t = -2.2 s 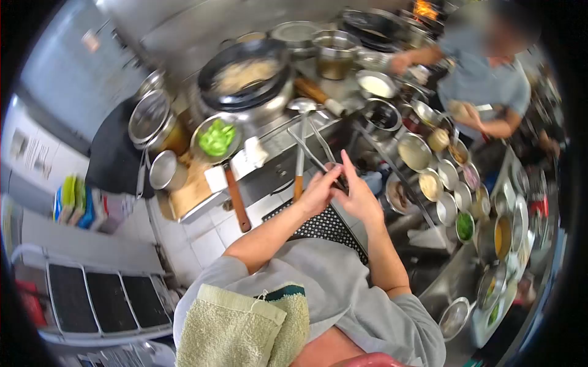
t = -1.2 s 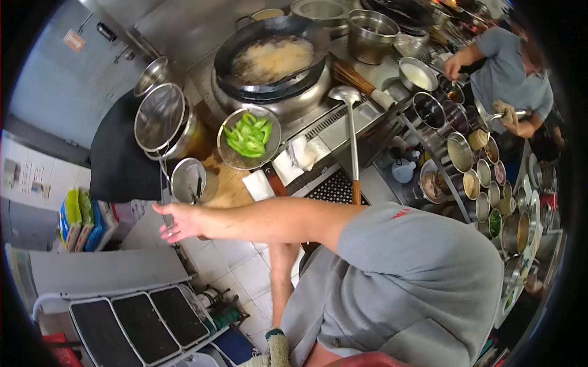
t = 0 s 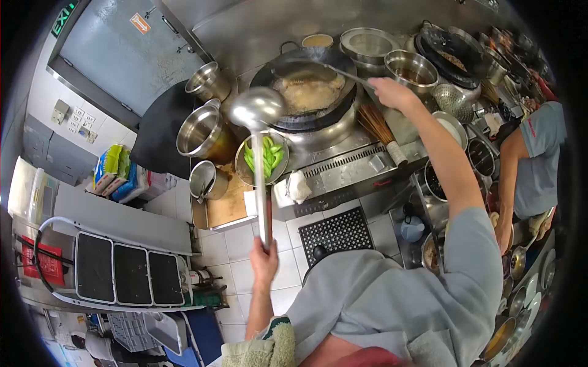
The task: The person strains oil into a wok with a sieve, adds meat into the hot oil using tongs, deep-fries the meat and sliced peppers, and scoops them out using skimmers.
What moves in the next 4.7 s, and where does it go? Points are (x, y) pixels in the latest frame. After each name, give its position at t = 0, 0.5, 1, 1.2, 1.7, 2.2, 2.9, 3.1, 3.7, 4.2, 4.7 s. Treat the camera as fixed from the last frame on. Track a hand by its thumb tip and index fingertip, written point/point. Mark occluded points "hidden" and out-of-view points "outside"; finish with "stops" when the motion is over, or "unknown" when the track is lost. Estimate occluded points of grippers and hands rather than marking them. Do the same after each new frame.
long ladle with wooden grip: (260, 174) (188, 144) (193, 145) stops
mesh skimmer with metal handle: (303, 72) (298, 75) (314, 52) (325, 33) (307, 69) (304, 45) (326, 55) (318, 33) (305, 58) (305, 39) (315, 38)
meat slices: (310, 92) (305, 92) (298, 89) (297, 87) (290, 91) (304, 90) stops
left hand: (274, 241)/(266, 245) (193, 165)/(192, 169) (197, 164)/(195, 166) (193, 175)/(191, 175) (226, 254)/(220, 251) (255, 263)/(251, 260) (265, 265)/(263, 266) (251, 207)/(250, 206) (316, 110)/(313, 113) (319, 113)/(317, 111) (252, 232)/(248, 229)
right hand: (380, 96)/(371, 88) (370, 100)/(363, 89) (375, 94)/(370, 84) (377, 78)/(375, 71) (359, 97)/(360, 99) (366, 84)/(363, 71) (381, 87)/(376, 80) (382, 74)/(377, 66) (384, 80)/(375, 70) (371, 75)/(366, 71) (372, 83)/(367, 74)

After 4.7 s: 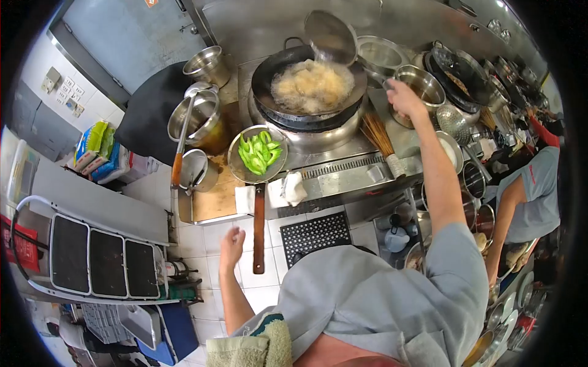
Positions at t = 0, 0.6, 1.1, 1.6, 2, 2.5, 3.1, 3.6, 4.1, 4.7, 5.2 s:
mesh skimmer with metal handle: (331, 39) (310, 49) (348, 48) (324, 58) (318, 46) (347, 54) (373, 60) (335, 61) (338, 48) (356, 43) (365, 49)
mesh skimmer with wooden handle: (257, 154) (257, 154) (258, 155) (257, 154) (256, 155) (258, 156) (248, 148) (282, 71) (230, 50) (240, 139) (246, 135)
sliced green peppers: (259, 151) (259, 151) (259, 151) (259, 151) (256, 153) (257, 156) (254, 149) (296, 71) (328, 100) hidden hidden
left hand: (243, 232)/(238, 228) (248, 243)/(256, 245) (253, 237)/(266, 238) (253, 235)/(267, 235) (263, 238)/(267, 236) (257, 247)/(259, 245) (268, 256)/(269, 251) (286, 166)/(284, 166) (245, 180)/(243, 174) (280, 227)/(273, 224) (282, 230)/(278, 223)
right hand: (389, 96)/(385, 86) (373, 100)/(367, 92) (394, 95)/(391, 90) (381, 101)/(382, 103) (391, 100)/(388, 89) (422, 109)/(417, 93) (414, 134)/(410, 128) (366, 128)/(364, 117) (402, 124)/(400, 109) (408, 111)/(403, 99) (408, 123)/(403, 110)

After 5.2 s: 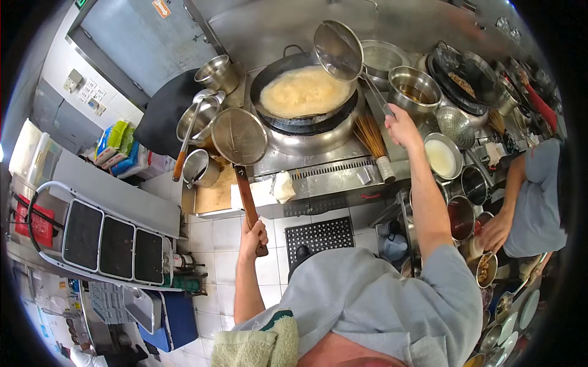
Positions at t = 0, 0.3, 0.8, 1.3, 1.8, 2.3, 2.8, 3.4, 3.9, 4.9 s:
mesh skimmer with metal handle: (338, 50) (346, 54) (306, 73) (335, 46) (312, 93) (304, 70) (320, 43) (308, 85) (278, 85) (309, 50)
mesh skimmer with wooden handle: (239, 137) (256, 151) (252, 151) (250, 152) (242, 144) (216, 100) (220, 87) (220, 84) (222, 81) (289, 64)
sliced green peppers: hidden hidden hidden hidden hidden (296, 73) hidden hidden (268, 93) (295, 53)
meat slices: (303, 93) (303, 93) (303, 93) (303, 93) (303, 93) (300, 92) (297, 93) (297, 93) (289, 86) (318, 60)
left hand: (260, 222)/(258, 216) (255, 225)/(261, 221) (246, 240)/(258, 242) (239, 235)/(254, 234) (259, 231)/(258, 226) (244, 206)/(240, 202) (243, 191)/(241, 193) (237, 185)/(236, 184) (237, 183)/(235, 183) (279, 123)/(281, 123)
right hand: (386, 121)/(383, 109) (382, 123)/(382, 112) (383, 122)/(376, 109) (389, 84)/(386, 74) (357, 109)/(355, 109) (363, 100)/(359, 100) (384, 80)/(379, 68) (369, 108)/(367, 107) (333, 115)/(334, 114) (370, 88)/(369, 90)

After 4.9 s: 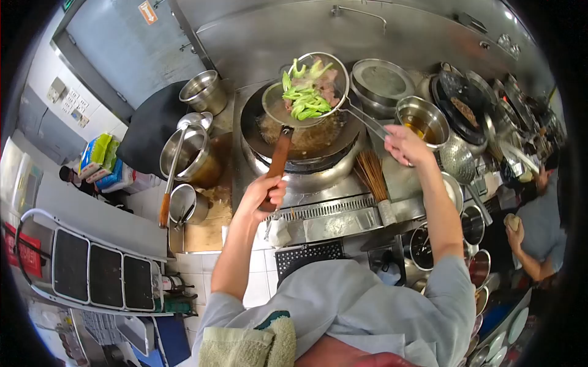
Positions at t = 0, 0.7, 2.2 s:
mesh skimmer with metal handle: (318, 84) (296, 72) (313, 98)
mesh skimmer with wooden handle: (293, 103) (286, 111) (240, 98)
sliced green peppers: (304, 95) (276, 109) (236, 90)
meat slices: (322, 90) (304, 115) (255, 94)
left hand: (279, 178)/(281, 176) (265, 178)/(270, 178) (213, 183)/(219, 174)
right hand: (386, 138)/(384, 141) (371, 149)/(370, 130) (389, 158)/(381, 149)

